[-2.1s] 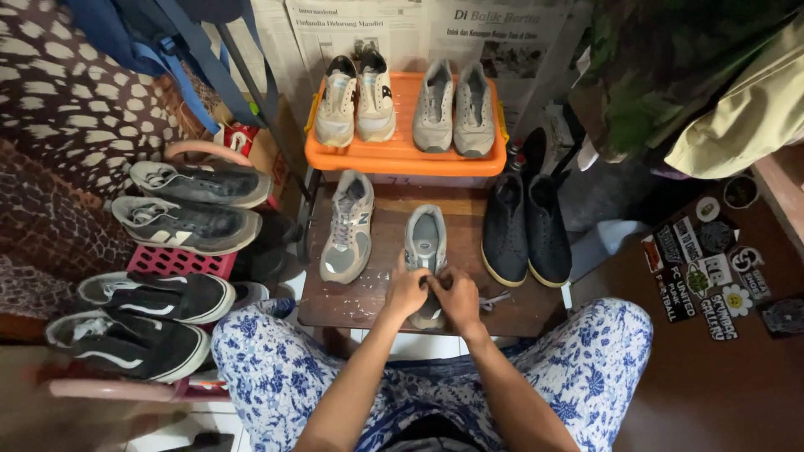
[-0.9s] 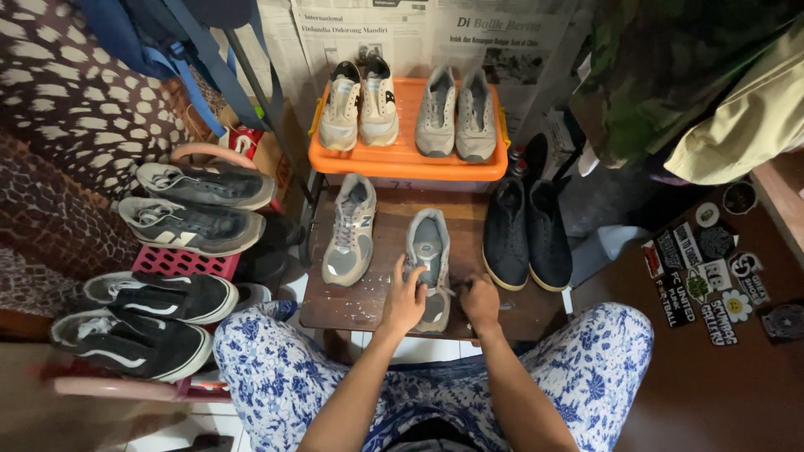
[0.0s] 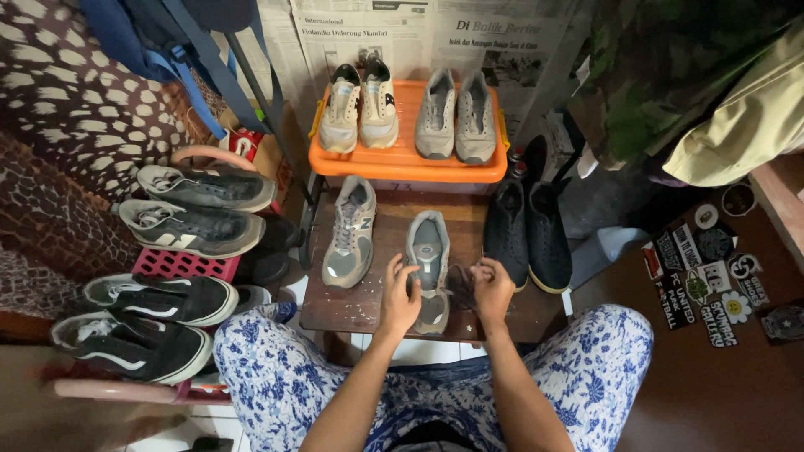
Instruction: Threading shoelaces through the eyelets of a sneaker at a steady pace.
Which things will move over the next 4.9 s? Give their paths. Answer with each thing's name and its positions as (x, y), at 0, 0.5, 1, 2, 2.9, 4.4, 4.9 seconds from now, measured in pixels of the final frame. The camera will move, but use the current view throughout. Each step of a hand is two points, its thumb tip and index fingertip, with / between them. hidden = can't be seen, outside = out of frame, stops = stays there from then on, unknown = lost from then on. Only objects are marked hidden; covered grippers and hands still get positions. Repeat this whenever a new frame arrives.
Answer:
grey shoelace: (457, 286) (449, 300) stops
left hand: (417, 280)/(418, 269) (412, 269)/(417, 271) (410, 293)/(408, 293) (416, 293)/(413, 292) (413, 291)/(412, 288) (424, 279)/(411, 284) (418, 281)/(411, 281)
right hand: (475, 266)/(482, 259) (415, 294)/(422, 283) (423, 297)/(425, 289) (423, 296)/(425, 290) (424, 294)/(423, 284) (422, 293)/(422, 285) (426, 292)/(425, 278)

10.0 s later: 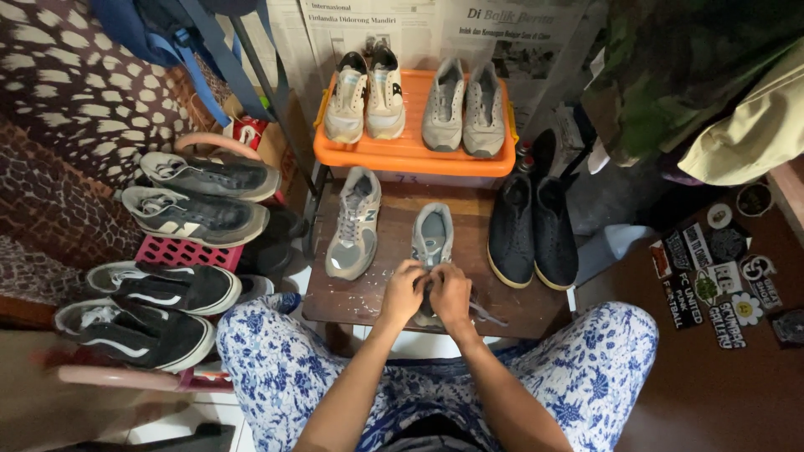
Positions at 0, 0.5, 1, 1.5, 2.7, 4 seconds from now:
grey shoelace: (448, 300) (450, 299) (451, 299) (450, 298) (430, 269) (429, 274)
left hand: (424, 278)/(427, 276) (430, 275)/(433, 271) (432, 275)/(434, 271) (433, 271)/(434, 270) (425, 258)/(428, 256) (442, 278)/(431, 288)
right hand: (434, 272)/(434, 276) (436, 272)/(436, 273) (438, 271)/(436, 271) (439, 280)/(434, 271) (416, 309)/(438, 271) (422, 310)/(439, 273)

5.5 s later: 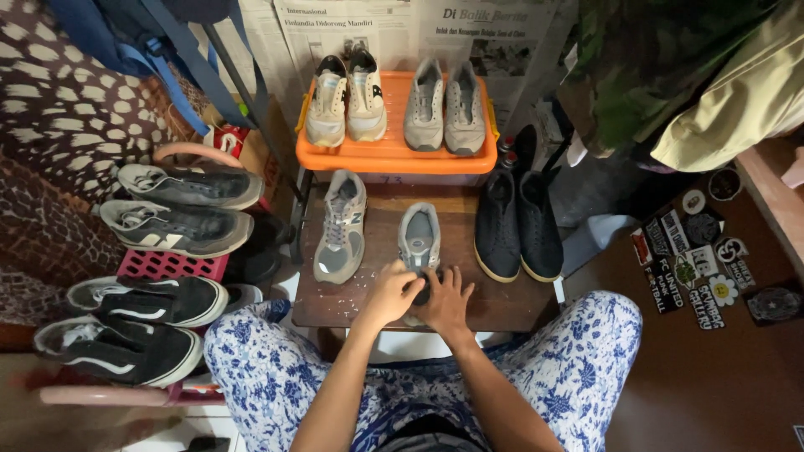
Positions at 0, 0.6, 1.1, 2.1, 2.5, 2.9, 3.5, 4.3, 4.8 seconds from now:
left hand: (422, 282)/(410, 291) (393, 261)/(393, 265) (390, 266)/(383, 264) (413, 284)/(408, 290) (413, 280)/(410, 286) (414, 271)/(411, 280) (396, 255)/(396, 268) (410, 295)/(392, 305) (408, 268)/(403, 271)
right hand: (409, 310)/(423, 271) (405, 307)/(423, 270) (407, 306)/(423, 270) (403, 308)/(442, 259) (404, 306)/(439, 270) (408, 304)/(443, 271) (407, 302)/(445, 278) (416, 300)/(410, 297) (426, 295)/(421, 276)

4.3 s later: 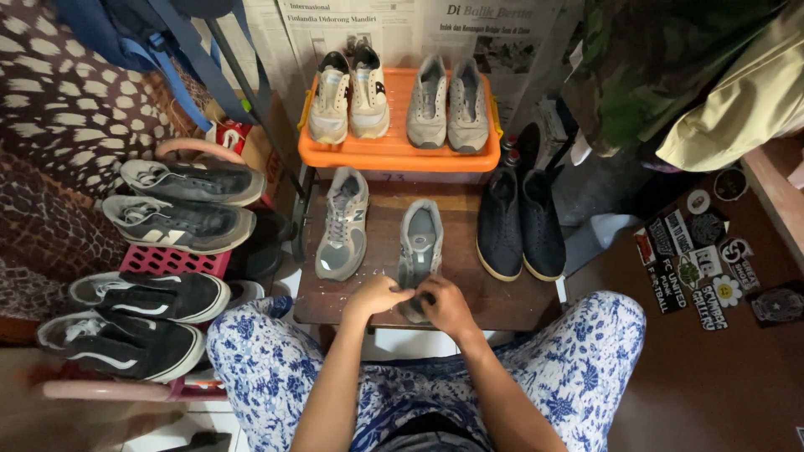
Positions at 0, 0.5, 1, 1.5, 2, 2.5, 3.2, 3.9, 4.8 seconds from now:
grey shoelace: (416, 285) (419, 280) (418, 278) (421, 271) (425, 271) (425, 271) (425, 279) (424, 277) (420, 261)
left hand: (416, 295)/(397, 304) (414, 267)/(409, 270) (420, 269)/(413, 278) (422, 259)/(416, 273) (431, 262)/(422, 277) (425, 259)/(426, 265) (436, 306)/(407, 303) (435, 303)/(417, 296) (403, 254)/(392, 239)
right hand: (422, 300)/(415, 296) (431, 295)/(427, 276) (399, 314)/(439, 262) (404, 310)/(439, 267) (403, 307)/(439, 267) (409, 304)/(441, 271) (435, 274)/(427, 272) (442, 270)/(435, 268) (459, 254)/(447, 260)

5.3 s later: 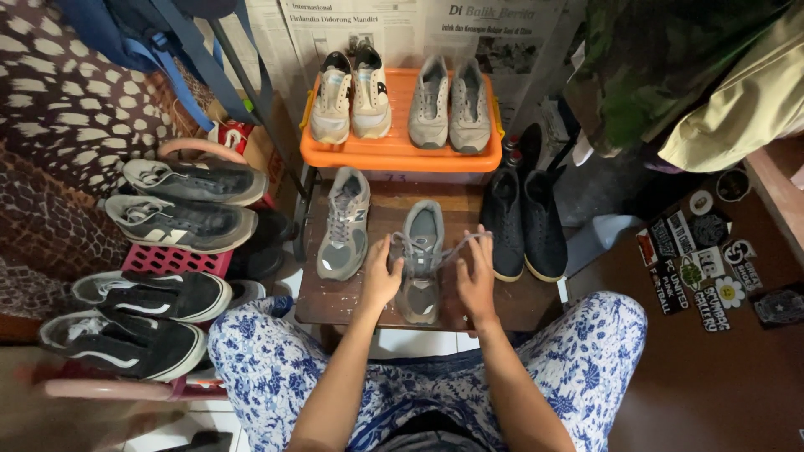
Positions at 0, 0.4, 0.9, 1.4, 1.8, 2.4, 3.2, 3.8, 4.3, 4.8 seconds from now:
left hand: (401, 257)/(388, 234) (405, 271)/(396, 257) (409, 257)/(408, 257) (412, 258)/(415, 255) (421, 284)/(419, 273) (420, 274)/(418, 271) (422, 275)/(421, 279) (429, 273)/(424, 270) (420, 266)/(418, 265) (406, 251)/(406, 251)
right hand: (462, 257)/(466, 230) (457, 277)/(457, 277) (466, 269)/(467, 266) (453, 257)/(444, 262) (446, 266)/(459, 248) (440, 271)/(440, 264) (429, 282)/(429, 275) (426, 290)/(435, 279) (426, 293)/(432, 270) (426, 291)/(432, 270)

